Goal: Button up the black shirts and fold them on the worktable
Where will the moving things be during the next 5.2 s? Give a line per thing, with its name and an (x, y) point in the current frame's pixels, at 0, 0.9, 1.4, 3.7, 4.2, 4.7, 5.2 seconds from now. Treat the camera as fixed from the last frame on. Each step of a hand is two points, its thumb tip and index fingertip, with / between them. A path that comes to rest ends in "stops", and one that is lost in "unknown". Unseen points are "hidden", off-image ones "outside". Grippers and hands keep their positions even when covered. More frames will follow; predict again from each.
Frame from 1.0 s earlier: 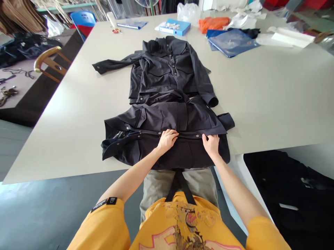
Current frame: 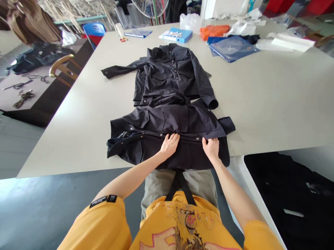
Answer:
black button-up shirt: (169, 134) (168, 134) (167, 137) hidden hidden (161, 135) (163, 134)
left hand: (174, 142)/(181, 136) (174, 146)/(181, 138) (176, 147)/(179, 143) unknown
right hand: (204, 138)/(205, 138) (186, 126)/(182, 128) (168, 123)/(166, 129) unknown

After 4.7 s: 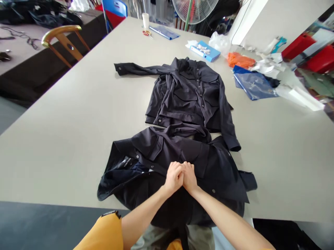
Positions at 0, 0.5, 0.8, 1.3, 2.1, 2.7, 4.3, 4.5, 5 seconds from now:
black button-up shirt: (174, 174) (176, 172) (177, 172) (180, 174) (180, 173) (180, 174) (182, 184) (183, 180) (184, 179)
left hand: (181, 172)/(186, 175) (173, 179)/(176, 174) (171, 180)/(179, 176) (172, 178)/(174, 176) (169, 190)/(175, 179) (170, 193)/(174, 183) unknown
right hand: (179, 170)/(177, 173) (182, 167)/(181, 170) (183, 167)/(181, 170) (183, 168)/(181, 170) (182, 169)/(181, 171) (195, 175)/(196, 183) (165, 160)/(161, 163) (161, 161)/(158, 166) (165, 161)/(158, 164)

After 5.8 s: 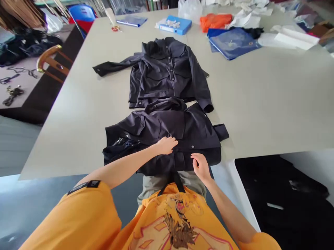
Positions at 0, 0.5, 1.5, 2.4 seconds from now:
black button-up shirt: (164, 139) (166, 141) (163, 144) (161, 146)
right hand: (194, 159)/(190, 158) (188, 165)/(183, 163) (180, 162)/(174, 157) (171, 148)/(182, 155)

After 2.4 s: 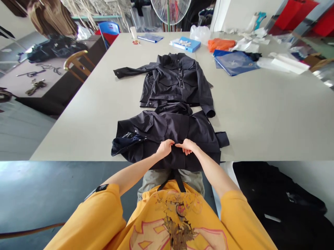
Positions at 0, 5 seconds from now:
left hand: (169, 145)/(175, 144) (175, 140)/(178, 141)

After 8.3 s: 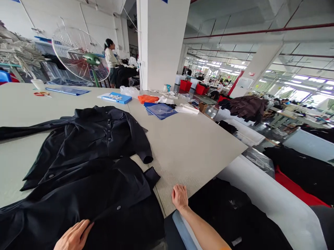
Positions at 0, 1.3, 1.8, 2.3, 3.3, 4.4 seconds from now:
black button-up shirt: (81, 212) outside (65, 249) outside outside outside
left hand: (90, 225)/(91, 224) (74, 247)/(74, 247) (77, 247)/(76, 247) outside (111, 214)/(116, 202) (109, 220)/(114, 213)

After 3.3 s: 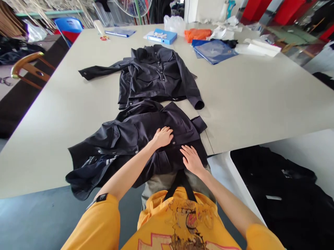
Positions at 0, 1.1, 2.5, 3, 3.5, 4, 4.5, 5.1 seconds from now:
left hand: (172, 136)/(173, 130) (171, 139)/(172, 136) (174, 140)/(176, 140) (174, 143)/(177, 141) (175, 149)/(178, 142) (173, 149)/(177, 140) stops
right hand: (184, 156)/(179, 150) (180, 151)/(174, 144) (180, 152)/(175, 145) (179, 153)/(175, 146) (177, 148)/(176, 139) (177, 149)/(176, 140) (176, 150)/(175, 140) (179, 150)/(174, 140)

